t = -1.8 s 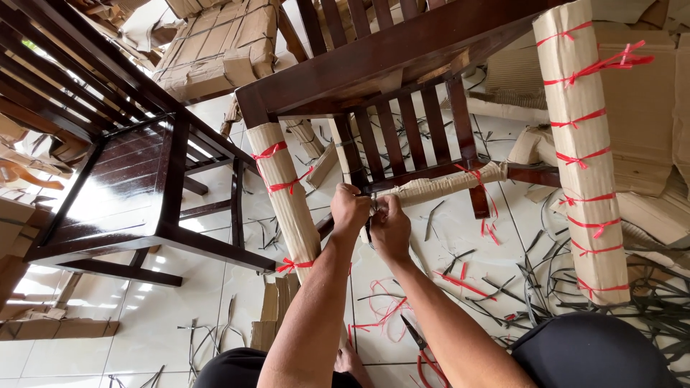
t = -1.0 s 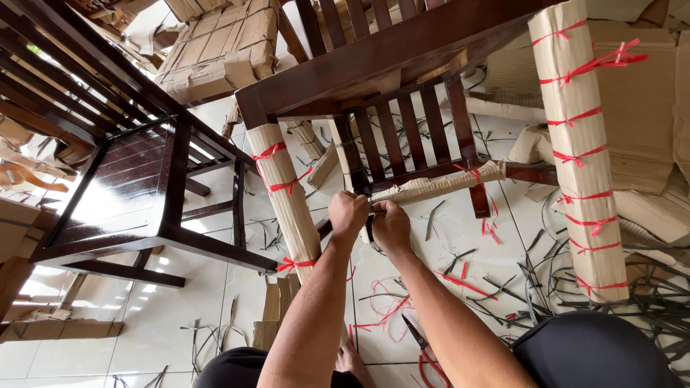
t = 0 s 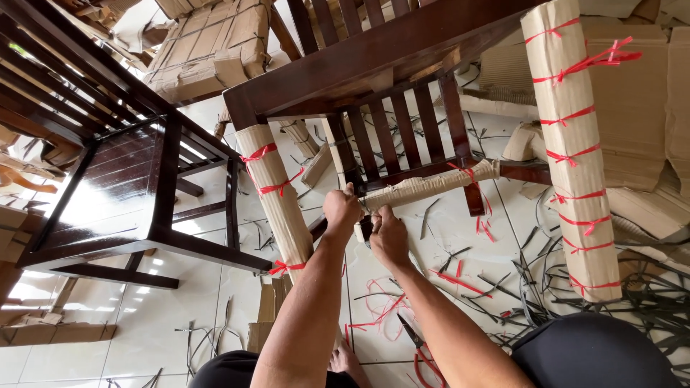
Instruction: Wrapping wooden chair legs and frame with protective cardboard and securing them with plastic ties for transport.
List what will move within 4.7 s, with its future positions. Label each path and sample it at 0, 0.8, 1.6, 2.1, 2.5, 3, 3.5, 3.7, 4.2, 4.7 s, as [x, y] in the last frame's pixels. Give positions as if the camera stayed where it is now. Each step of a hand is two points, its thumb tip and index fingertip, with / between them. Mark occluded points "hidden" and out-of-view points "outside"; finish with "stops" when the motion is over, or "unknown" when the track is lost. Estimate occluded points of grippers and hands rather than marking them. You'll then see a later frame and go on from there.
short black plastic tie: [364, 207] [364, 200] [363, 199] [365, 198] [372, 198] stops
left hand: [350, 185]/[358, 207] [356, 186]/[358, 191] [355, 186]/[357, 190] [359, 179]/[367, 191] [373, 194]/[369, 192] [370, 199]/[375, 197] [370, 199]/[372, 201] [368, 196]/[372, 198] stops
right hand: [378, 219]/[376, 220] [369, 213]/[382, 205] [370, 208]/[363, 208] [371, 209]/[367, 211] [374, 207]/[368, 205] [372, 202]/[372, 201] [378, 203]/[378, 189] [374, 207]/[377, 181] [374, 205]/[377, 182] [378, 208]/[376, 197]

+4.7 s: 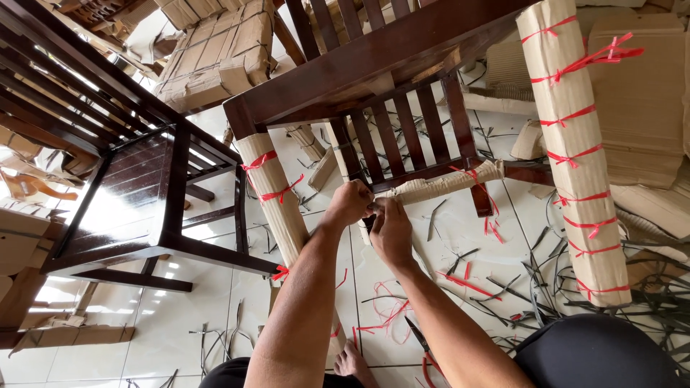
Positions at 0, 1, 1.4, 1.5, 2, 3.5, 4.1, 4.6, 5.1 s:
left hand: [373, 197]/[373, 200] [369, 196]/[363, 191] [362, 194]/[350, 190] [359, 190]/[348, 188] [354, 199]/[338, 191] [361, 209]/[334, 195] [365, 212]/[332, 194] [359, 212]/[333, 180] [355, 209]/[355, 202]

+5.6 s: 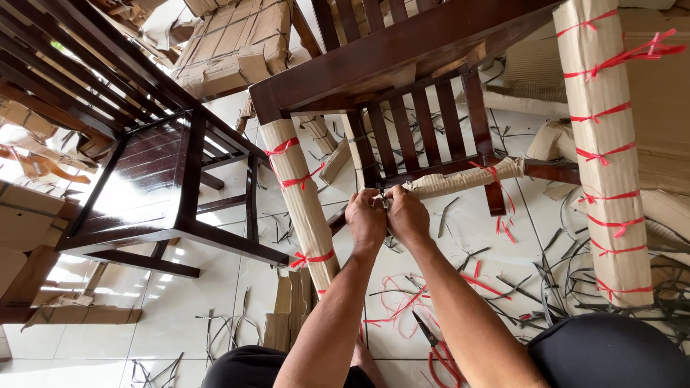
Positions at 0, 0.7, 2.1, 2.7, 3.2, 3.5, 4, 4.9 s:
left hand: [377, 199]/[378, 193] [380, 203]/[383, 201] [379, 201]/[382, 198] [377, 203]/[377, 200] [383, 204]/[384, 198] [384, 203]/[385, 200] [379, 202]/[378, 204] [403, 212]/[390, 194]
right hand: [389, 199]/[387, 198] [390, 205]/[388, 200] [389, 199]/[386, 195] [389, 201]/[386, 200] [389, 200]/[385, 200] [389, 199]/[385, 199] [386, 202]/[386, 199] [433, 226]/[433, 224]

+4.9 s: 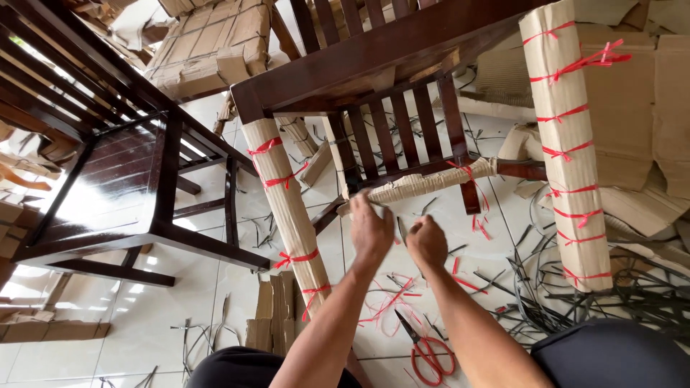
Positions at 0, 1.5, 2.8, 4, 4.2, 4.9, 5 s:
red-handled scissors: [425, 348] [412, 342] [473, 224] [418, 371] stops
long black plastic strip: hidden hidden hidden [446, 285] [444, 282] [425, 266] [419, 266]
left hand: [388, 211]/[374, 194] outside/[445, 370] outside/[436, 367] outside outside/[422, 380] [425, 334]/[423, 324] [426, 317]/[424, 311]
right hand: [416, 225]/[416, 224] [431, 341]/[443, 334] [488, 204]/[457, 211] [448, 291]/[446, 287] [451, 284]/[447, 283] [436, 275]/[431, 262] [436, 277]/[429, 265]

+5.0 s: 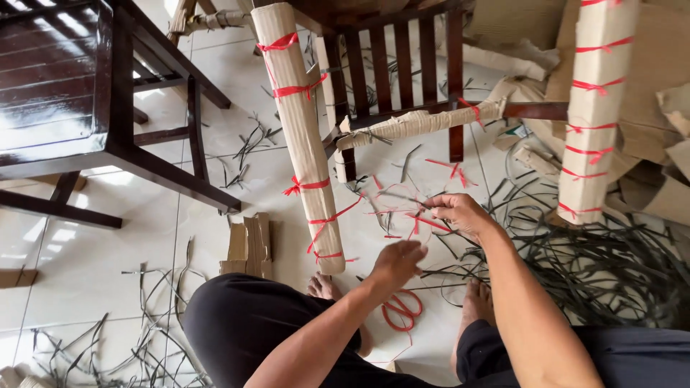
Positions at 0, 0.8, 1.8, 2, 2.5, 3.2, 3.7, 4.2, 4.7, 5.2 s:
long black plastic strip: [416, 203] [425, 219] [429, 194] [425, 192] [421, 193] [420, 197] [409, 196] [410, 185] [441, 200] [423, 192]
left hand: [425, 248]/[419, 245] [441, 212]/[443, 226] [421, 200]/[427, 198] [423, 200]/[420, 194] [415, 202]/[414, 203] [411, 198]/[414, 199] [391, 179]/[398, 180] [411, 189]/[414, 188] [439, 210]/[441, 212] [381, 188]/[386, 199]
right hand: [434, 212]/[426, 202] [437, 196]/[427, 202] [434, 189]/[428, 192] [432, 192]/[429, 192] [425, 197]/[426, 199] [424, 199]/[421, 200] [417, 194]/[407, 191] [419, 179]/[418, 189] [456, 155]/[449, 166] [485, 145]/[486, 156]

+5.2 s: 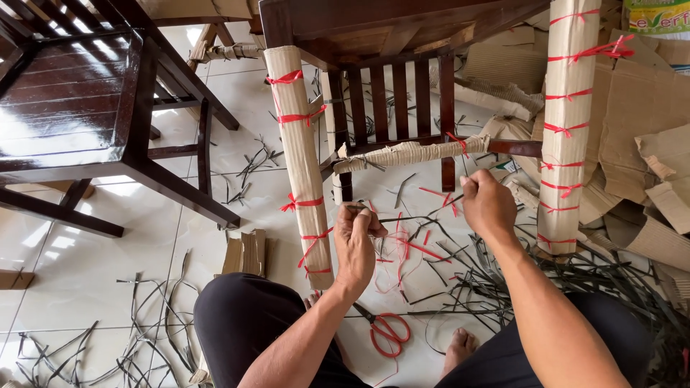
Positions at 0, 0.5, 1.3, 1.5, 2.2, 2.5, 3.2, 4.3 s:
long black plastic strip: [408, 218] [398, 232] [408, 219] [410, 227] [421, 251] [413, 254] [383, 263] [375, 265]
left hand: [367, 210]/[370, 221] [367, 210]/[370, 214] [398, 239]/[396, 223] [404, 276]/[404, 262] [290, 210]/[293, 209] [292, 222]/[292, 223] [210, 320]/[225, 309] [216, 296]/[213, 292]
right hand: [467, 178]/[468, 188] [437, 197]/[430, 183] [418, 225]/[421, 238] [430, 232]/[434, 241] [435, 243]/[431, 245] [435, 261]/[431, 264] [392, 268]/[392, 268] [425, 268]/[414, 274]

